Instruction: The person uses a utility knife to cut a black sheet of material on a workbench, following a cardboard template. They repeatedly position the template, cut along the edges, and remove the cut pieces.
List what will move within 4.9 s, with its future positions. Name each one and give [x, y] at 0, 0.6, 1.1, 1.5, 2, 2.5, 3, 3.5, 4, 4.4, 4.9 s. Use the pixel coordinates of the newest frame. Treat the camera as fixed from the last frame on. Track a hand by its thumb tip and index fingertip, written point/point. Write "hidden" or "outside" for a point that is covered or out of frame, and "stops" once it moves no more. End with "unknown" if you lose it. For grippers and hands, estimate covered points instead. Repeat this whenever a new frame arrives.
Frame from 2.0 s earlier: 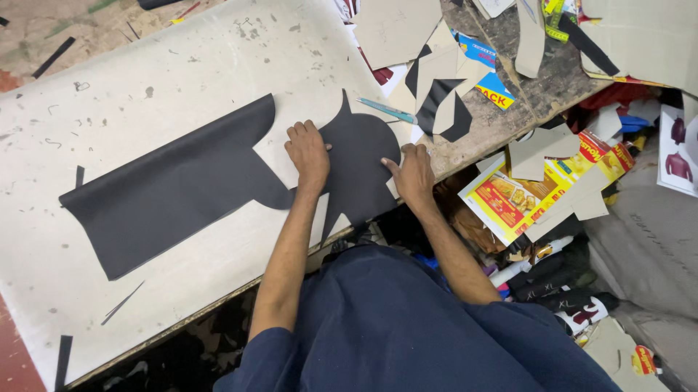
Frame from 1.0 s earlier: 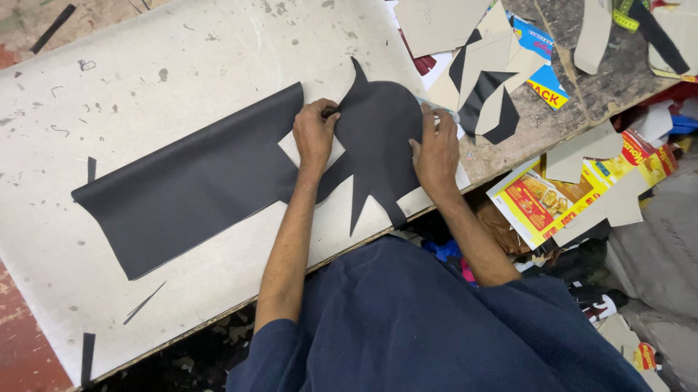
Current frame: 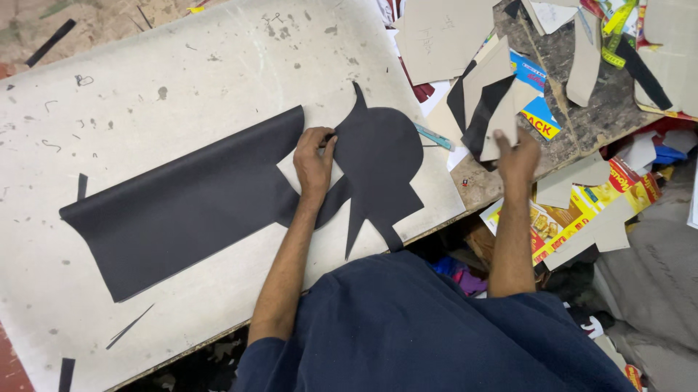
cardboard template with yellow printed back: [501, 123] [370, 169] stops
light blue utility knife: [434, 136] [434, 136] [434, 136] [434, 136] [441, 143] [438, 115] [372, 113] [378, 129] [456, 221] [410, 127] [339, 114]
half-round black offcut: hidden hidden hidden hidden hidden hidden hidden hidden [390, 139] [391, 118] [406, 112]
left hand: [335, 139]/[331, 132] [333, 137]/[332, 128] [332, 139]/[347, 132] [360, 161]/[350, 141] [388, 194]/[362, 131] [384, 193]/[358, 123] [379, 191]/[356, 116] [378, 198]/[353, 120] [379, 193]/[351, 117] [374, 162]/[359, 122] [381, 176]/[370, 141]
right hand: [494, 134]/[510, 125] [393, 196]/[395, 168] [392, 191]/[395, 166] [386, 190]/[391, 161] [447, 146]/[448, 130] [430, 123]/[433, 115] [363, 110]/[357, 90] [368, 131]/[362, 111] [432, 211]/[420, 196] [413, 120]/[391, 112] [346, 136]/[338, 137]

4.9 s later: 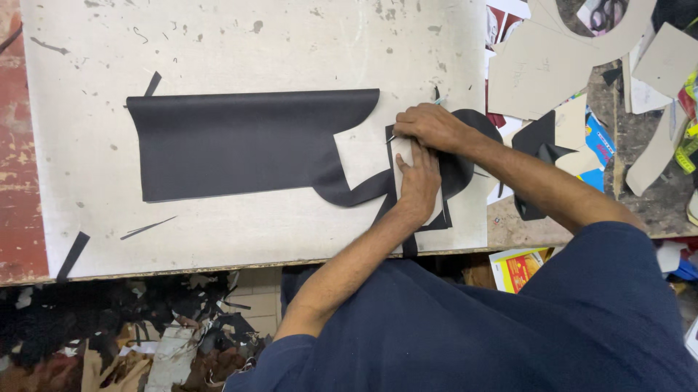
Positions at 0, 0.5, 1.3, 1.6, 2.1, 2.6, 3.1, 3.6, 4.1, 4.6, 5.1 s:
light blue utility knife: [420, 115] [490, 85] [469, 258] [484, 149] [438, 111] [546, 79] [403, 172] [398, 154] [413, 231] [443, 249] [440, 233]
half-round black offcut: [471, 136] [475, 134] [514, 284] hidden hidden hidden hidden hidden hidden hidden hidden
left hand: [421, 185]/[426, 149] [416, 177]/[431, 139] [418, 193]/[429, 125] [412, 188]/[427, 120] [414, 193]/[418, 138] [417, 198]/[429, 126] [445, 167]/[465, 132] [406, 153]/[408, 138] [422, 164]/[467, 135] [416, 191]/[456, 125] [418, 192]/[452, 127]
right hand: [407, 136]/[400, 133] [481, 97]/[469, 89] [476, 261]/[468, 249] [485, 146]/[481, 137] [408, 123]/[404, 119] [506, 77]/[500, 74] [395, 182]/[400, 169] [397, 148]/[403, 135] [411, 226]/[407, 215] [446, 250]/[429, 234] [432, 229]/[425, 221]

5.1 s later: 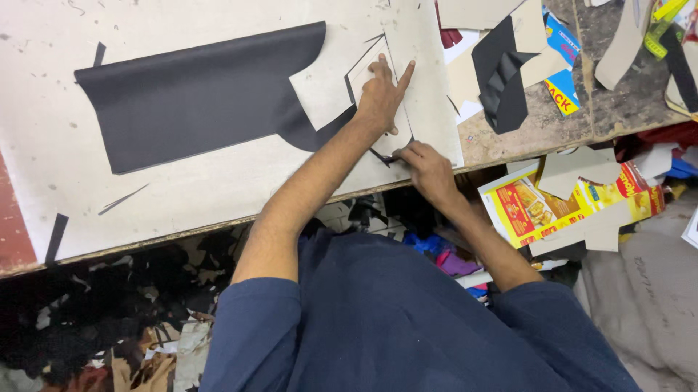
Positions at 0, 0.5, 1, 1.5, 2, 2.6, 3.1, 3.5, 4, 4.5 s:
cardboard template with yellow printed back: [380, 100] [380, 100] [380, 100] [380, 100] [426, 67] stops
light blue utility knife: [406, 156] [457, 145] [423, 154] [431, 170] [460, 86] [473, 105] stops
black cut panel: [501, 76] [501, 76] [501, 76] [501, 76] [501, 76] [501, 76] [495, 78] [594, 64] [589, 74] [589, 74]
black cut panel: hidden hidden hidden hidden [384, 116] [372, 121] [454, 98] [505, 163] [591, 156] [588, 75]
left hand: [391, 135]/[410, 59] [397, 142]/[421, 67] [404, 147]/[426, 75] [408, 146]/[424, 73] [421, 86]/[419, 23] [369, 89]/[361, 73] [457, 100]/[465, 82] [499, 156]/[519, 148] [618, 116]/[633, 90] [598, 311]/[658, 295]
right hand: [404, 163]/[396, 156] [441, 155]/[433, 148] [420, 156]/[427, 152] [429, 173]/[434, 165] [436, 116]/[449, 87] [443, 130]/[447, 115] [497, 112]/[509, 109] [593, 94]/[621, 80] [617, 150]/[637, 147] [528, 150]/[534, 136]

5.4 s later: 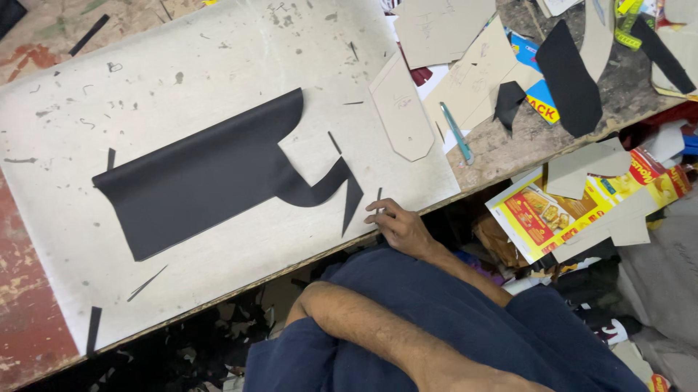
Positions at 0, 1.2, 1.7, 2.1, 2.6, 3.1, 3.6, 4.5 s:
left hand: outside [246, 190]/[248, 170] [243, 175]/[215, 143] [247, 178]/[215, 145] [210, 169]/[180, 146] [162, 174]/[124, 166] [145, 177]/[110, 175] [153, 201]/[119, 203]
right hand: [378, 225]/[370, 221] [284, 215]/[275, 193] [291, 216]/[285, 183] [304, 211]/[313, 181] [234, 160]/[233, 126] [282, 144]/[285, 103] [477, 121]/[476, 104] [440, 52]/[455, 20]

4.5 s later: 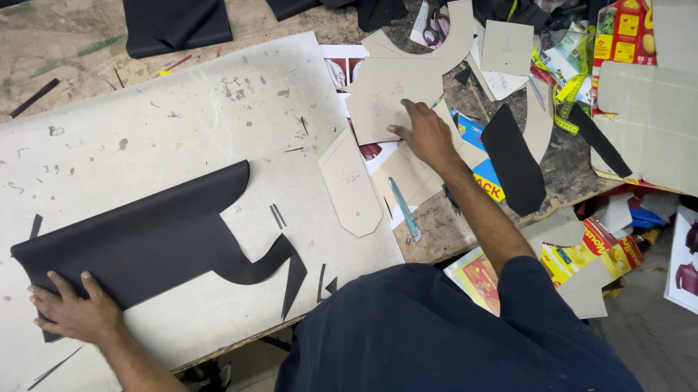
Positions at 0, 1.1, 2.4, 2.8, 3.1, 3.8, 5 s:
cardboard template with yellow printed back: [350, 185] [350, 181] [170, 213] [195, 204] stops
left hand: [85, 268]/[46, 270] [87, 265]/[47, 265] [158, 224]/[165, 218] [176, 212]/[180, 211] [180, 212]/[179, 211] [172, 234]/[161, 212] [170, 242]/[161, 222]
right hand: [391, 129]/[405, 101] [357, 206]/[363, 168] [222, 228]/[220, 206] [232, 229]/[228, 211] [238, 226]/[228, 207] [255, 225]/[231, 207] [260, 231]/[232, 207]

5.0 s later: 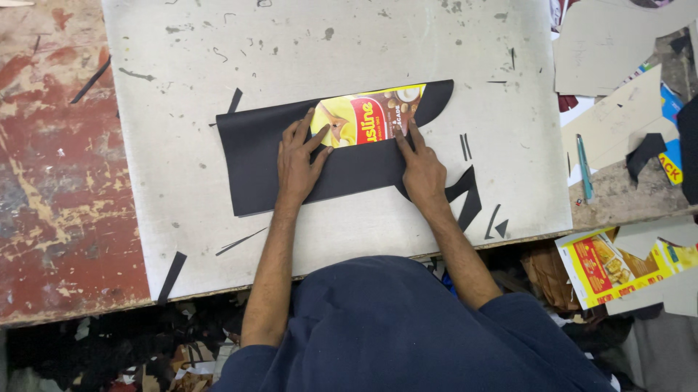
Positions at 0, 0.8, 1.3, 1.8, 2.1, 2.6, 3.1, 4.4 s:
left hand: [331, 152]/[328, 128] [331, 152]/[328, 129] [266, 184]/[220, 170] [246, 200]/[221, 187] [244, 202]/[223, 193] [243, 204]/[232, 200] [241, 200]/[234, 203] [316, 174]/[248, 156]
right hand: [417, 162]/[397, 130] [396, 167]/[389, 137] [397, 159]/[383, 135] [393, 123]/[365, 110] [393, 124]/[362, 110] [393, 125]/[361, 107] [394, 124]/[350, 110] [382, 125]/[323, 111]

